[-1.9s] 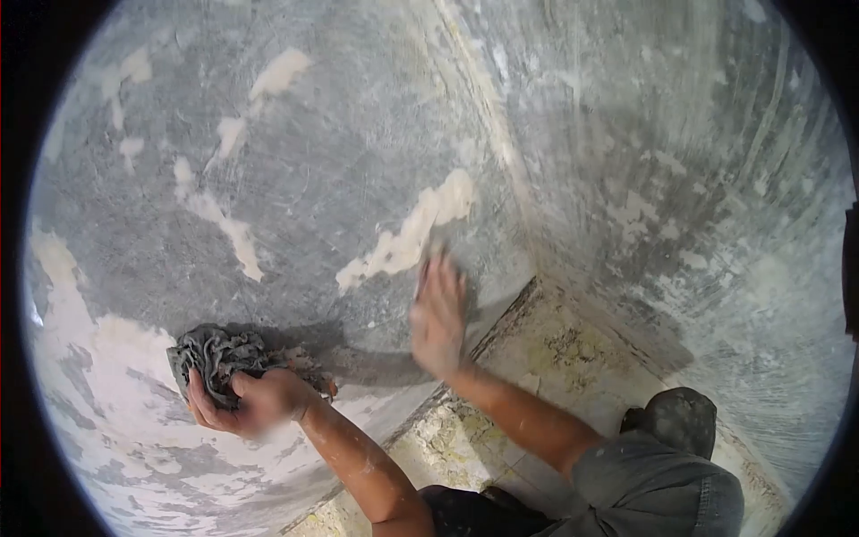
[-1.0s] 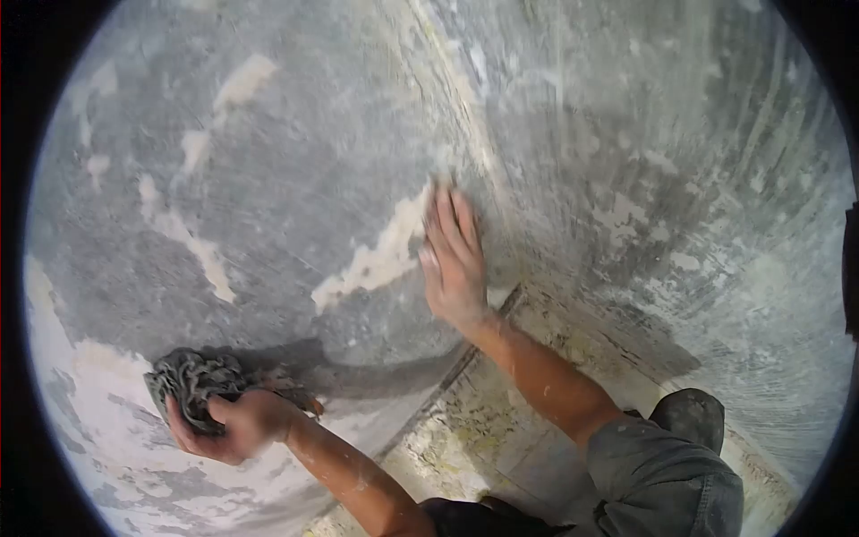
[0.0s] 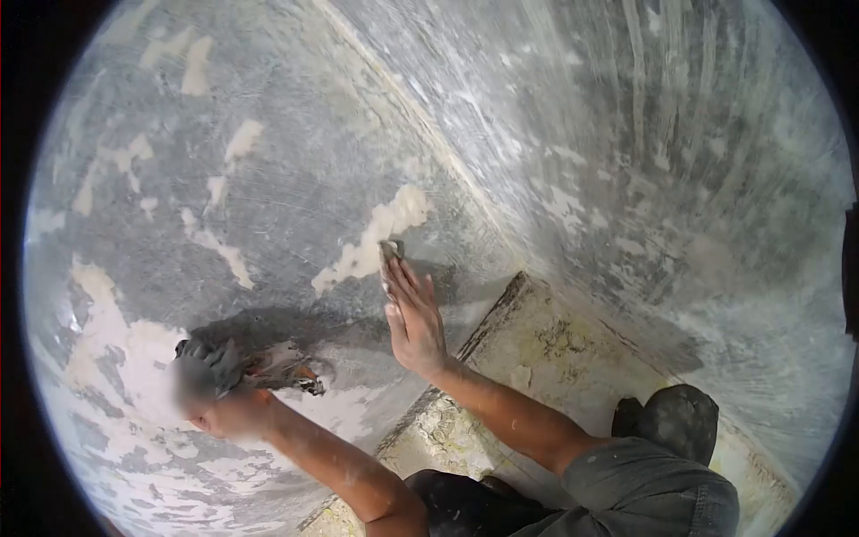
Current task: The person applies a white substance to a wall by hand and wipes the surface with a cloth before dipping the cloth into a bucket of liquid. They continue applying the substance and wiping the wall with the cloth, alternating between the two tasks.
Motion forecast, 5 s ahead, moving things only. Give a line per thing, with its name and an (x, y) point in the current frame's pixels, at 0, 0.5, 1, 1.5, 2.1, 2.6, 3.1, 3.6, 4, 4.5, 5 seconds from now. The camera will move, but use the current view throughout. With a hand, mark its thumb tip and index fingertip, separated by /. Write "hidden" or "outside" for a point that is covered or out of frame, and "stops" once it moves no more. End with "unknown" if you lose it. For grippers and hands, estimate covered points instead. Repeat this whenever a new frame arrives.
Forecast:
grey rag with orange trim: (215, 367) (446, 379) (231, 244) (446, 260) (426, 243) (432, 257) (458, 199) (199, 331) (424, 263) (366, 111) (378, 183)
folded white-coated sandpaper piece: (392, 262) (463, 153) (508, 145) (494, 155) (476, 164) (495, 157) (456, 183) (474, 173) (452, 193) (447, 191) (469, 172)
left hand: (182, 380)/(186, 365) (378, 378)/(425, 349) (236, 261)/(164, 226) (448, 287)/(461, 259) (426, 270)/(427, 234) (433, 288)/(434, 255) (454, 226)/(446, 188) (150, 312)/(115, 304) (424, 295)/(424, 266) (357, 120)/(350, 85) (396, 219)/(392, 171)
right hand: (390, 303)/(389, 265) (519, 223)/(475, 199) (574, 211)/(540, 248) (542, 231)/(522, 259) (539, 221)/(490, 197) (563, 228)/(509, 175) (507, 240)/(471, 198) (522, 226)/(488, 191) (500, 242)/(471, 203) (489, 237)/(465, 200) (513, 214)/(483, 185)

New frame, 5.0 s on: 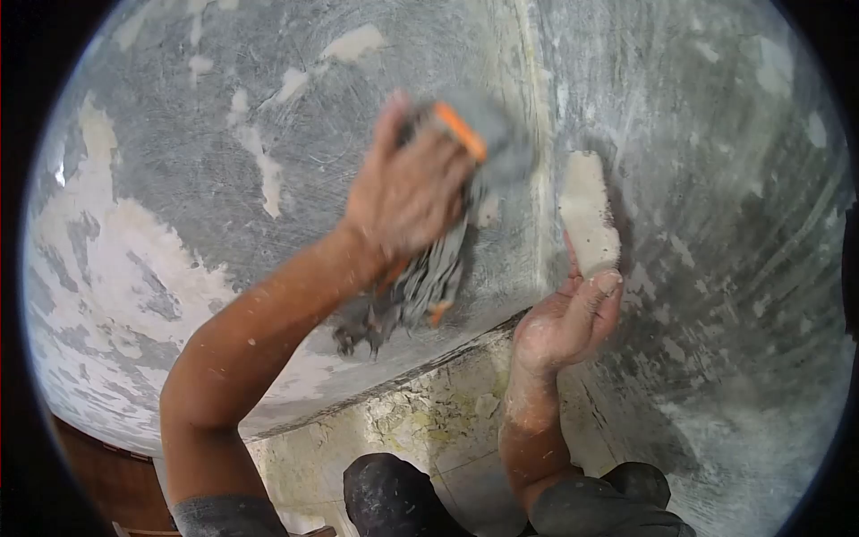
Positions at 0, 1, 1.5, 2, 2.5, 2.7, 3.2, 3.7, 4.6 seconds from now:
grey rag with orange trim: (467, 168) (157, 291) (179, 301) (182, 291) (182, 278) (180, 279) (184, 277) (493, 220) (458, 187)
folded white-coated sandpaper piece: (588, 215) (509, 206) (493, 186) (480, 245) (485, 186) (491, 205) (467, 221) (596, 280) (610, 261)
left hand: (469, 215)/(489, 163) (184, 303)/(142, 281) (194, 302)/(172, 290) (189, 288)/(172, 282) (197, 276)/(156, 285) (195, 274)/(151, 280) (207, 279)/(161, 281) (478, 267)/(499, 240) (465, 229)/(483, 182)
right hand: (614, 283)/(591, 234) (476, 210)/(520, 193) (465, 214)/(495, 179) (456, 259)/(474, 227) (462, 222)/(479, 186) (459, 232)/(477, 199) (439, 253)/(455, 218) (546, 319)/(598, 264) (569, 307)/(613, 258)

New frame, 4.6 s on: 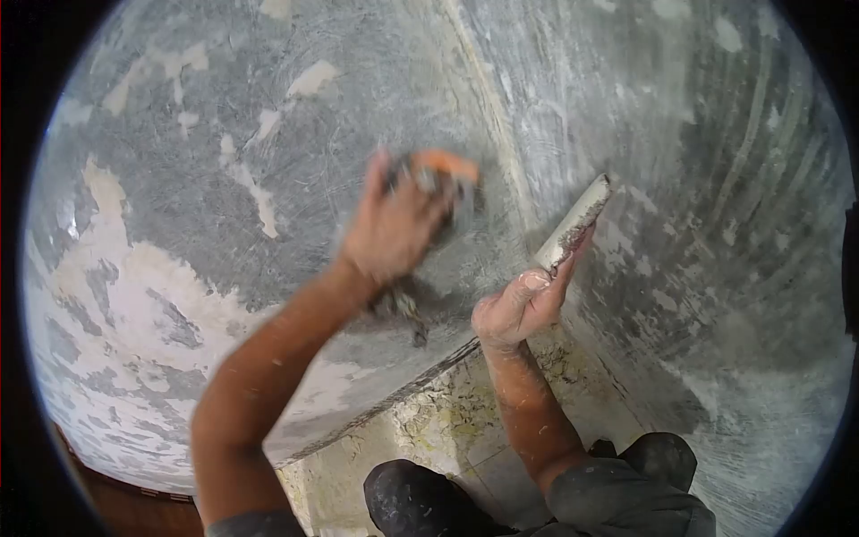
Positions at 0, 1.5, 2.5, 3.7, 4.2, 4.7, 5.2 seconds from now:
grey rag with orange trim: (432, 185) (248, 357) (252, 355) (440, 285) (472, 236) (291, 400) (359, 347)
folded white-coated sandpaper piece: (573, 223) hidden (400, 306) (493, 280) (505, 280) (454, 225) (345, 291)
left hand: (445, 222)/(454, 177) (175, 357)/(168, 310) (166, 353)/(157, 310) (447, 308)/(465, 284) (470, 272)/(474, 239) (286, 398)/(285, 364) (333, 305)/(341, 295)
right hand: (540, 272)/(577, 220) (390, 298)/(418, 233) (400, 312)/(413, 253) (531, 262)/(589, 226) (552, 267)/(609, 233) (457, 246)/(513, 201) (355, 295)/(383, 227)

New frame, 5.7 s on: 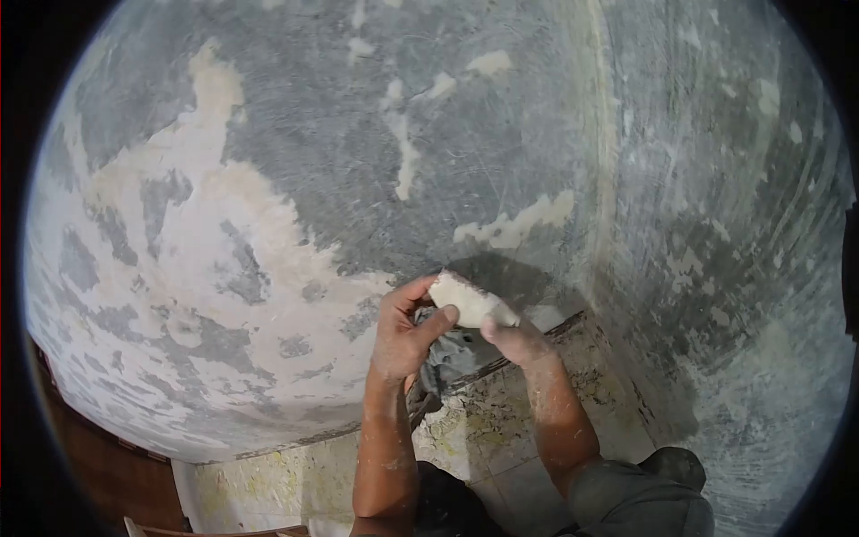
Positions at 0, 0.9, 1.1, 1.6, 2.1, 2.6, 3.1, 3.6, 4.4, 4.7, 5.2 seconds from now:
grey rag with orange trim: (450, 356) (453, 343) (448, 337) (430, 329) (417, 355) (403, 346) (507, 149) (528, 150) (337, 304) (375, 366) hidden
folded white-coated sandpaper piece: (472, 302) (562, 217) (570, 225) (457, 261) (569, 219) (493, 273) (621, 264) (661, 264) (502, 280) (514, 197) hidden
left hand: (458, 311)/(458, 286) (421, 282)/(404, 257) (405, 281)/(395, 257) (377, 277)/(373, 261) (339, 310)/(357, 289) (338, 304)/(378, 288) (534, 178)/(539, 136) (528, 75)/(550, 29) (312, 276)/(292, 216) (356, 378)/(345, 315) unknown
right hand: (481, 321)/(457, 289) (531, 233)/(561, 206) (549, 225)/(582, 209) (442, 281)/(465, 246) (529, 220)/(574, 204) (466, 281)/(501, 250) (602, 277)/(642, 245) (641, 277)/(684, 248) (488, 303)/(496, 260) (522, 189)/(498, 207) unknown

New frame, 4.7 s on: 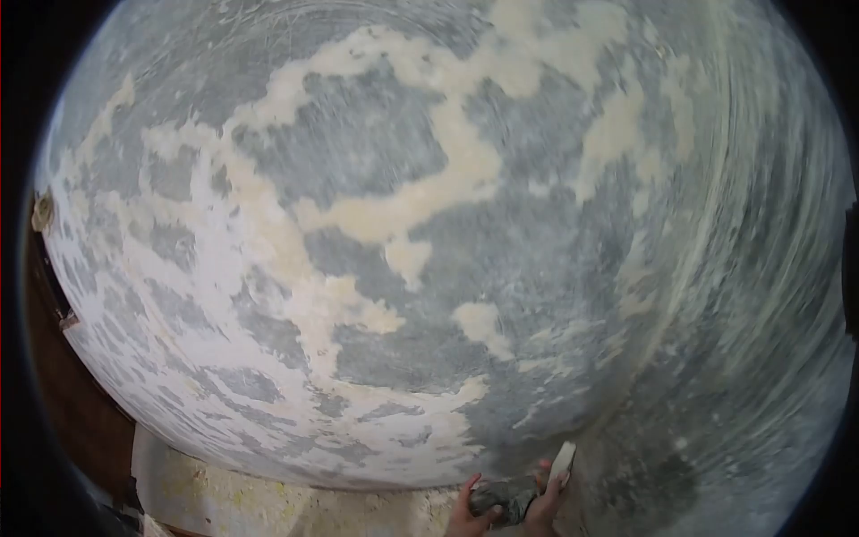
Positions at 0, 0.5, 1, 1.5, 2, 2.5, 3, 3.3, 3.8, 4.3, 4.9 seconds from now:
grey rag with orange trim: (502, 502) (587, 528) hidden hidden hidden hidden hidden hidden hidden hidden hidden
folded white-coated sandpaper piece: (561, 465) (666, 458) hidden (768, 489) hidden hidden hidden hidden hidden hidden hidden
left hand: (495, 505)/(482, 478) (422, 356)/(325, 221) (474, 205)/(352, 98) unknown
right hand: (565, 470)/(554, 459) (673, 482)/(647, 476) unknown

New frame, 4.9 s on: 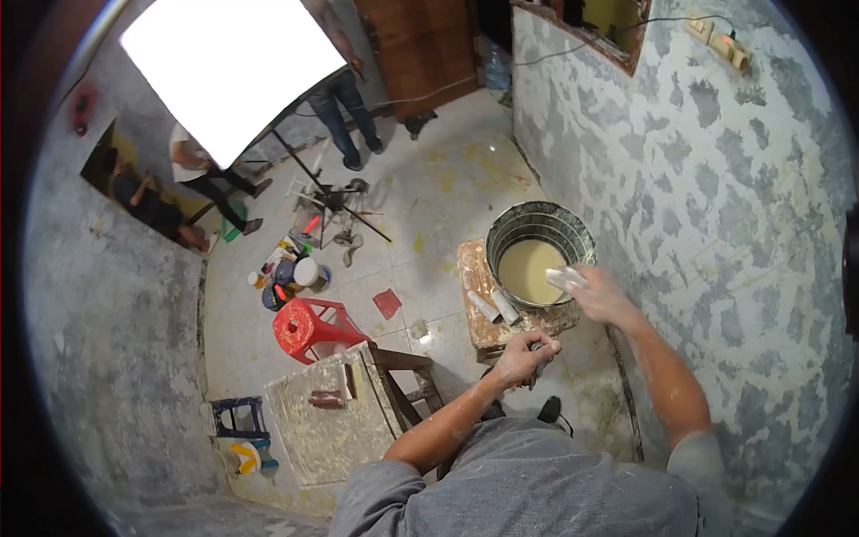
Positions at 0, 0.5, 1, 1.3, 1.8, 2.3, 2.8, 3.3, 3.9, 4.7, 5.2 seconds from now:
grey rag with orange trim: (532, 373) (492, 336) (493, 327) (495, 328) (484, 348) (476, 340) (464, 323) (465, 307) (469, 305) (466, 304) (458, 305)
folded white-coated sandpaper piece: (566, 279) (538, 280) (537, 280) (537, 265) (526, 264) (517, 263) (536, 269) (532, 260) (535, 268) (540, 278) (536, 278)
left hand: (554, 344)/(548, 351) (510, 331)/(509, 338) (501, 327)/(501, 335) (501, 324)/(500, 332) (480, 329)/(477, 336) (472, 321)/(470, 330) (463, 307)/(463, 315) (465, 290)/(464, 299) (468, 286)/(469, 295) (465, 285)/(465, 295) (453, 283)/(455, 292)
right hand: (567, 285)/(567, 274) (539, 282)/(540, 281) (539, 296)/(543, 287) (535, 279)/(541, 269) (521, 275)/(523, 275) (516, 262)/(518, 262) (529, 271)/(533, 273) (530, 272)/(534, 269) (524, 283)/(530, 285) (525, 272)/(539, 272) (532, 263)/(543, 266)

